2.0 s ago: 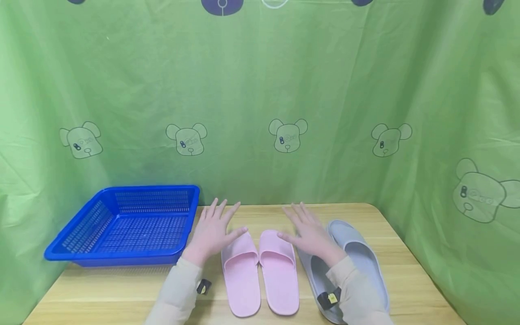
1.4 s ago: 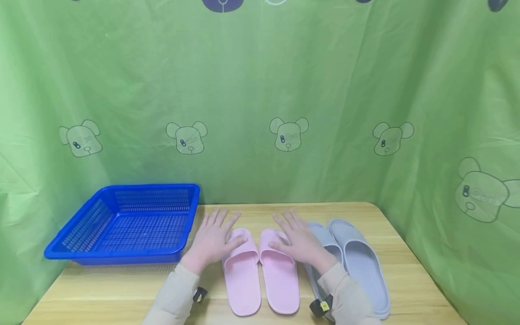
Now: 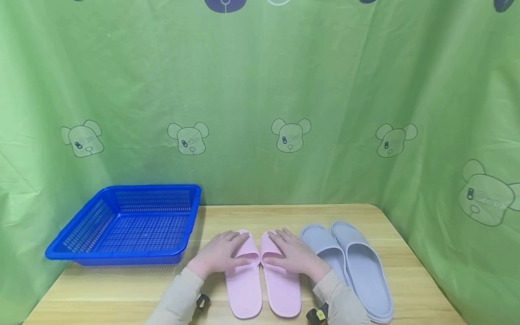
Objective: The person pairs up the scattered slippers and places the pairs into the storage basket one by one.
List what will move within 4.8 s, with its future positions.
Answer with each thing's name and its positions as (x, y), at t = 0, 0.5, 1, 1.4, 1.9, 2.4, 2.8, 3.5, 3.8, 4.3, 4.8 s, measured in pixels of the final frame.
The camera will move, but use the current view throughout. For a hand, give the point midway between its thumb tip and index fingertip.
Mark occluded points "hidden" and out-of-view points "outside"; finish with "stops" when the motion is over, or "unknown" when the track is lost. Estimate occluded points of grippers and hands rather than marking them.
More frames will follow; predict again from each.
pink slipper: (243, 274) (244, 274) (243, 274) (243, 274) (242, 270) (241, 263) (240, 255) (236, 241) (234, 236) (231, 231) (231, 228)
pink slipper: (281, 274) (281, 273) (281, 273) (281, 274) (280, 270) (280, 264) (280, 258) (284, 245) (286, 239) (289, 234) (289, 233)
left hand: (263, 245) (262, 244) (260, 242) (260, 242) (259, 239) (256, 233) (253, 227) (244, 216) (241, 213) (236, 210) (233, 207)
right hand: (279, 243) (279, 243) (279, 242) (280, 241) (282, 237) (286, 232) (289, 228) (298, 217) (303, 213) (310, 209) (311, 209)

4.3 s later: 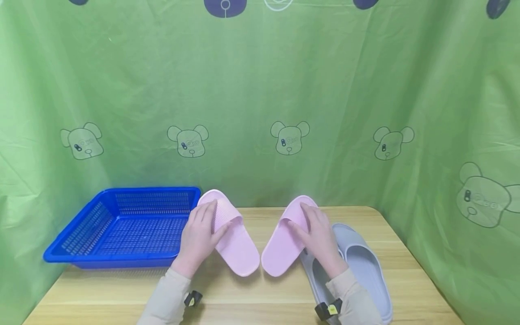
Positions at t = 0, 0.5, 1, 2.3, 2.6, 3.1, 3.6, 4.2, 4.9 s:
pink slipper: (288, 237) (289, 235) (287, 235) (277, 236) (276, 237) (274, 239) (274, 240) (274, 243) (273, 245)
right hand: (308, 211) (310, 211) (309, 213) (303, 217) (301, 217) (300, 219) (299, 220) (296, 222) (296, 224)

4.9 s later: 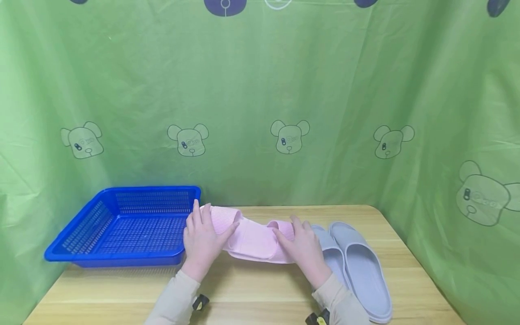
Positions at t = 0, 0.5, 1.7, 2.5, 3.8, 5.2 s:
pink slipper: (238, 233) (245, 231) (255, 229) (257, 230) (260, 233) (261, 232)
pink slipper: (273, 244) (279, 241) (283, 237) (284, 236) (281, 238) (278, 235)
left hand: (236, 213) (242, 215) (248, 227) (250, 229) (254, 234) (259, 233)
right hand: (295, 223) (302, 219) (307, 217) (307, 217) (302, 219) (300, 218)

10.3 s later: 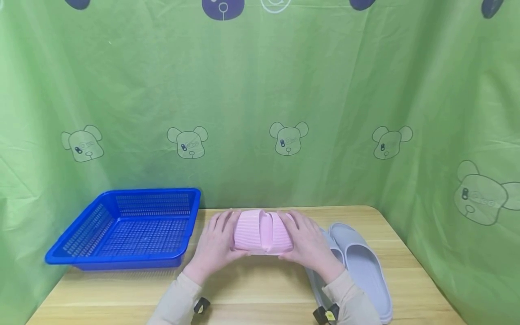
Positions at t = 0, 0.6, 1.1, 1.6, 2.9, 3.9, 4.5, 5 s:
pink slipper: (258, 232) (255, 233) (253, 233) (249, 230) (223, 211) (195, 206) (177, 204) (166, 202)
pink slipper: (273, 234) (270, 235) (269, 235) (265, 232) (238, 208) (210, 202) (192, 199) (182, 197)
left hand: (257, 231) (259, 233) (257, 233) (253, 231) (223, 214) (196, 209) (176, 208) (165, 206)
right hand: (291, 233) (288, 234) (287, 233) (284, 234) (270, 237) (251, 250) (236, 254) (221, 258)

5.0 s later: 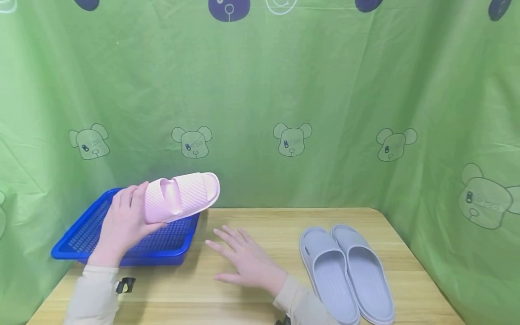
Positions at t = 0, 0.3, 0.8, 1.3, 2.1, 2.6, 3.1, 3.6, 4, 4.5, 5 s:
pink slipper: (170, 200) (163, 200) (157, 200) (151, 200) (140, 202) (142, 202) (147, 205) (151, 208) (154, 212) stops
pink slipper: (185, 196) (179, 195) (172, 196) (165, 198) (156, 200) (158, 202) (163, 206) (167, 211) (169, 215) stops
left hand: (169, 204) (163, 204) (156, 204) (151, 204) (142, 205) (144, 203) (150, 205) (156, 207) (161, 210) stops
right hand: (224, 257) (214, 260) (201, 262) (195, 263) (188, 263) (187, 263) unknown

